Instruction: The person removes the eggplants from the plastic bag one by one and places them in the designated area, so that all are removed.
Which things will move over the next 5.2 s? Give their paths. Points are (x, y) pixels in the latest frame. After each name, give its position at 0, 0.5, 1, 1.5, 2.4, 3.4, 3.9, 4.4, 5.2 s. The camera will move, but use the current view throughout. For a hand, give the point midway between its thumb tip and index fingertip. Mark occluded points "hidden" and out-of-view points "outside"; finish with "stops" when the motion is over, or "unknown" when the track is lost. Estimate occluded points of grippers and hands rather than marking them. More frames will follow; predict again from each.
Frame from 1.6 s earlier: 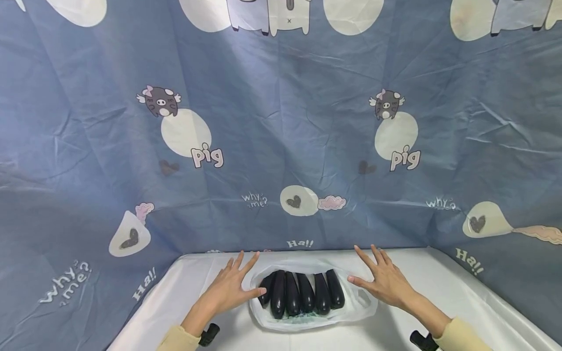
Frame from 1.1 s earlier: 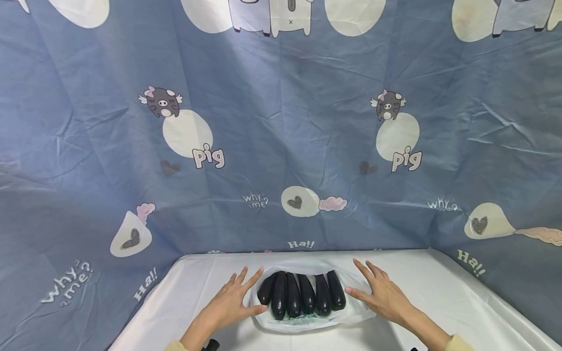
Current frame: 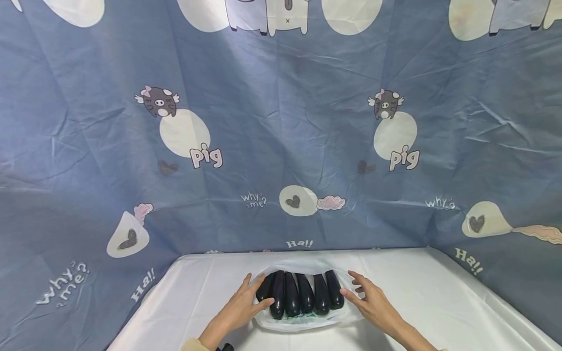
left hand: (264, 286) (258, 288) (259, 286) (257, 291) (257, 302) (261, 297) stops

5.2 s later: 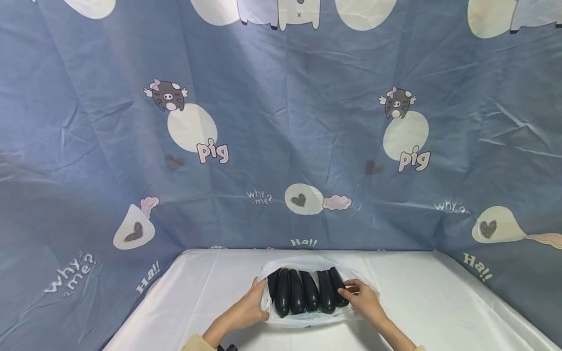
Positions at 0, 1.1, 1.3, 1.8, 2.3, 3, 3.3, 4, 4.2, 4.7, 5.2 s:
dark purple eggplant: (339, 288) (339, 288) (340, 287) (341, 287) (340, 288) (336, 289) (338, 287) (364, 269) (371, 267) (383, 267) (388, 268)
right hand: (336, 287) (337, 290) (339, 288) (341, 291) (343, 293) (340, 294) (342, 292) (367, 274) (375, 271) (386, 269) (390, 271)

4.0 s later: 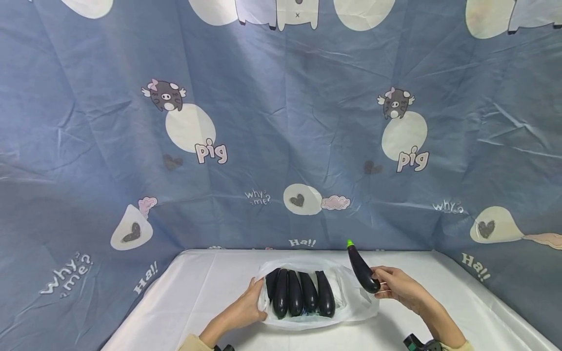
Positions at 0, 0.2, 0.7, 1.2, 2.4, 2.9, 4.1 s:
dark purple eggplant: (363, 269) (370, 267) (382, 267) (386, 269) (386, 279) stops
right hand: (366, 274) (373, 271) (384, 269) (389, 272) (387, 281) stops

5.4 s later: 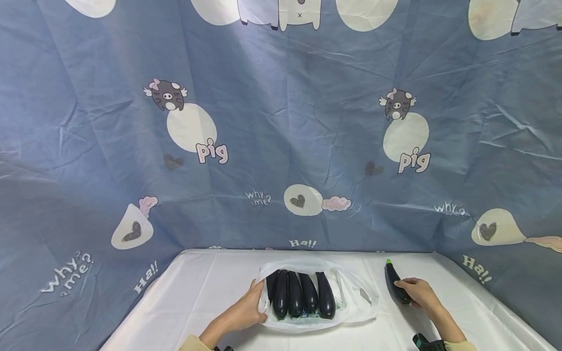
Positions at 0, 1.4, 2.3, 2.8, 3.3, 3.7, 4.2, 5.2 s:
right hand: (394, 283) (397, 268) (377, 265) (363, 269) (352, 278) (345, 282) (339, 285) (328, 292)

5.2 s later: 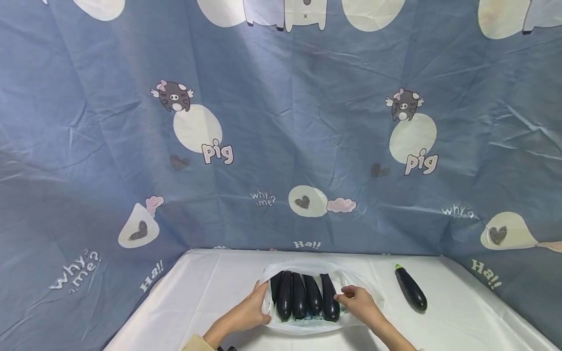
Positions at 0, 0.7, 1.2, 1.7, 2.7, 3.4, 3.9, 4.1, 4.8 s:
right hand: (333, 294) (327, 299) (328, 300) (328, 299) (330, 303) (333, 307) stops

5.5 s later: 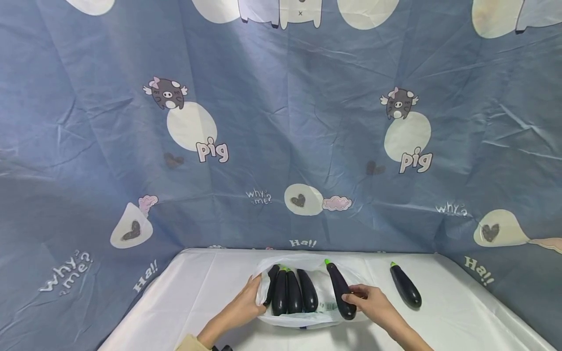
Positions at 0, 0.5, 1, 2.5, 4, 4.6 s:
dark purple eggplant: (342, 291) (349, 283) (355, 279) (402, 265) hidden (421, 284)
right hand: (340, 293) (348, 286) (353, 282) (401, 266) unknown

